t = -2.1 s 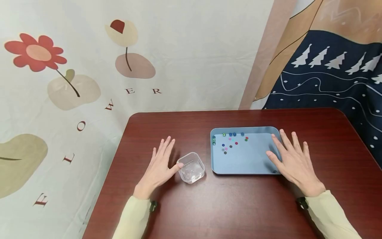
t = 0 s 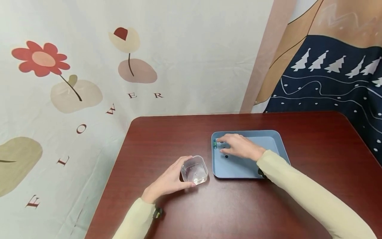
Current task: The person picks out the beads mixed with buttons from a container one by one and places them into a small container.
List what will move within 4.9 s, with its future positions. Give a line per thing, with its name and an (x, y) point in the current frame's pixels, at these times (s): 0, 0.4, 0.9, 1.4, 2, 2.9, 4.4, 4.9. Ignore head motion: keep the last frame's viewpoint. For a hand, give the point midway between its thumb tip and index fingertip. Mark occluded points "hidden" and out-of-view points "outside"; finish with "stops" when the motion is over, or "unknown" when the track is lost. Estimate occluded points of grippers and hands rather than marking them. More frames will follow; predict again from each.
green glass bead: (215, 147) (215, 147) (217, 149) (217, 143) (208, 162) (202, 167) (204, 171) (204, 171)
right hand: (213, 147) (211, 148) (210, 149) (211, 146) (203, 164) (197, 168) (229, 140) (217, 140)

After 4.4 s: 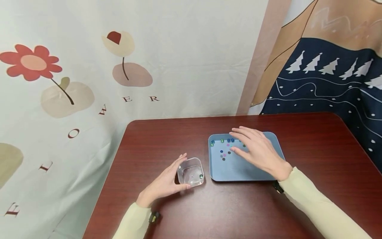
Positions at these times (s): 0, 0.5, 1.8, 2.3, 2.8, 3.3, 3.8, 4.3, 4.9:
green glass bead: (213, 145) (213, 145) (213, 145) (213, 145) (213, 145) (214, 147) (215, 142) (216, 141) (214, 154)
right hand: (226, 143) (214, 142) (207, 148) (207, 149) (208, 148) (208, 149) (211, 144) (212, 144) (210, 156)

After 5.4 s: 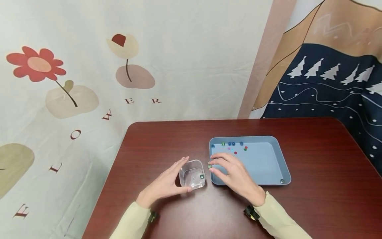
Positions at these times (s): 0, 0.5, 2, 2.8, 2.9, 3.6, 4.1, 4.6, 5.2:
green glass bead: (210, 166) (203, 172) (185, 179) stops
right hand: (204, 168) (198, 174) (195, 175) (217, 154) (218, 154) (213, 151) (210, 151) stops

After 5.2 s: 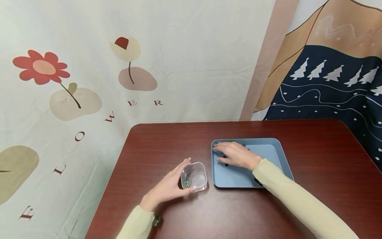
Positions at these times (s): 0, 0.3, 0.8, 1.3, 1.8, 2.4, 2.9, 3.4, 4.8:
blue glass bead: (215, 149) (214, 149) (215, 151) (219, 153) (222, 155) (224, 147) (222, 153) (212, 165) (203, 175)
right hand: (210, 154) (211, 155) (212, 155) (215, 156) (217, 156) (219, 148) (216, 156) (206, 168) (197, 177)

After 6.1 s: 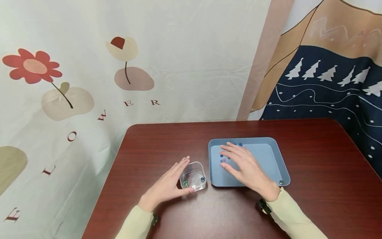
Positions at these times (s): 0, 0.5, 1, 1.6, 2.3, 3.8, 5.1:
green glass bead: (227, 145) (227, 145) (227, 145) (227, 145) (227, 145) (227, 147) (230, 153)
right hand: (215, 160) (228, 148) (233, 141) (226, 148) (222, 154) (223, 152) (225, 155)

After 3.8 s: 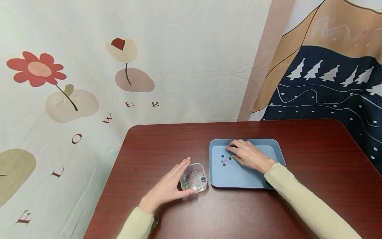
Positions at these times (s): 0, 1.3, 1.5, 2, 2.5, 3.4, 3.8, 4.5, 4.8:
green glass bead: (228, 149) (231, 155) (232, 154) (233, 148) (226, 163) (201, 179) stops
right hand: (224, 153) (226, 156) (227, 155) (229, 151) (220, 165) (196, 180) stops

